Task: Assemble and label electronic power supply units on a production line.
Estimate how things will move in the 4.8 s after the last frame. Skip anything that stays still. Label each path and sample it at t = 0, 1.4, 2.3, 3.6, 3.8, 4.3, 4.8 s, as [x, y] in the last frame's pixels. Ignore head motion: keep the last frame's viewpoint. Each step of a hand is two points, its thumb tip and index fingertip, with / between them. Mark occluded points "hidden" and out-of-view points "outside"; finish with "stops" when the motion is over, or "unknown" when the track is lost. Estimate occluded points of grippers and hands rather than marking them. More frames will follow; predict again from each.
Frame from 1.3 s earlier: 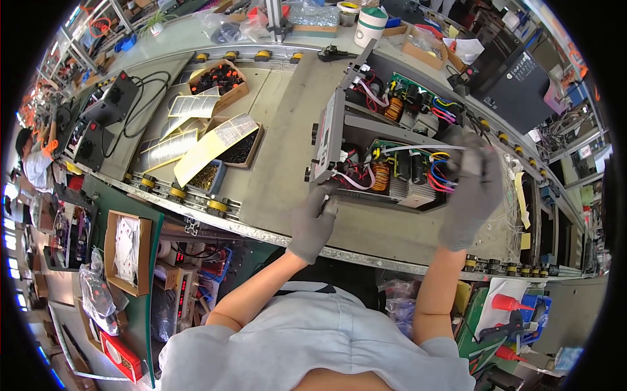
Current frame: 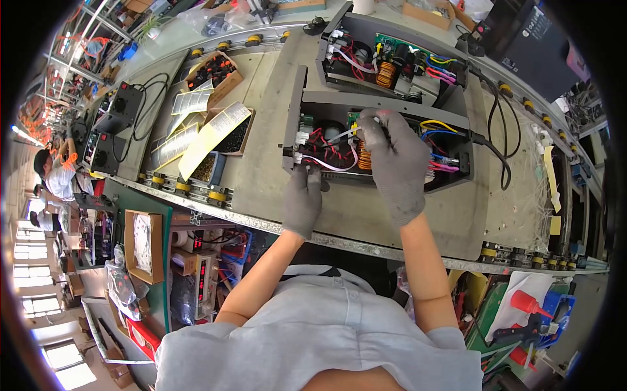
white cable tie: [345, 134] [326, 165] [335, 165] [334, 161] [336, 170] [340, 191] [339, 184]
white cable tie: hidden [313, 187] [332, 178] [329, 179] [327, 185] [277, 186] [294, 113]
left hand: [316, 170]/[319, 173] [327, 183]/[325, 182] [341, 169]/[329, 156] [336, 167]/[327, 153] [336, 179]/[336, 155] [325, 184]/[336, 155] [327, 130]/[307, 61]
right hand: [367, 121]/[368, 117] [339, 169]/[341, 162] [353, 151]/[343, 135] [345, 157]/[340, 144] [341, 167]/[341, 160] [350, 214]/[358, 213] [301, 121]/[292, 91]

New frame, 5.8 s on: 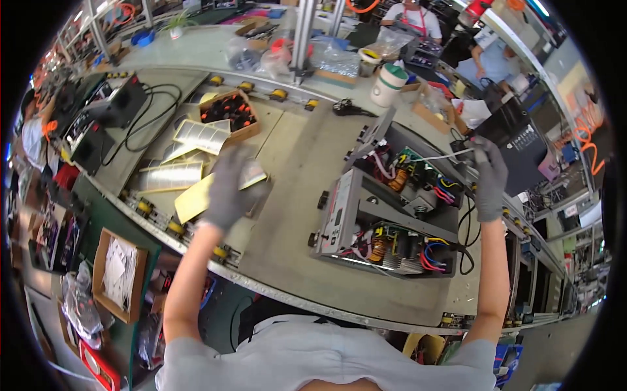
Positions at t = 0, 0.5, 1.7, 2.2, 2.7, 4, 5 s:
white cable tie: [443, 156] [410, 141] hidden [392, 151] [389, 149] hidden hidden
left hand: [263, 186]/[248, 149] [351, 144]/[344, 138] [370, 153]/[370, 151] [387, 156]/[385, 147] [382, 155]/[380, 148] [354, 144]/[360, 138] [409, 248]/[416, 237]
right hand: [479, 149]/[474, 141] [431, 140]/[429, 134] [393, 154]/[391, 148] [402, 152]/[397, 140] [398, 149]/[394, 138] [380, 165]/[375, 159] [518, 383]/[520, 377]

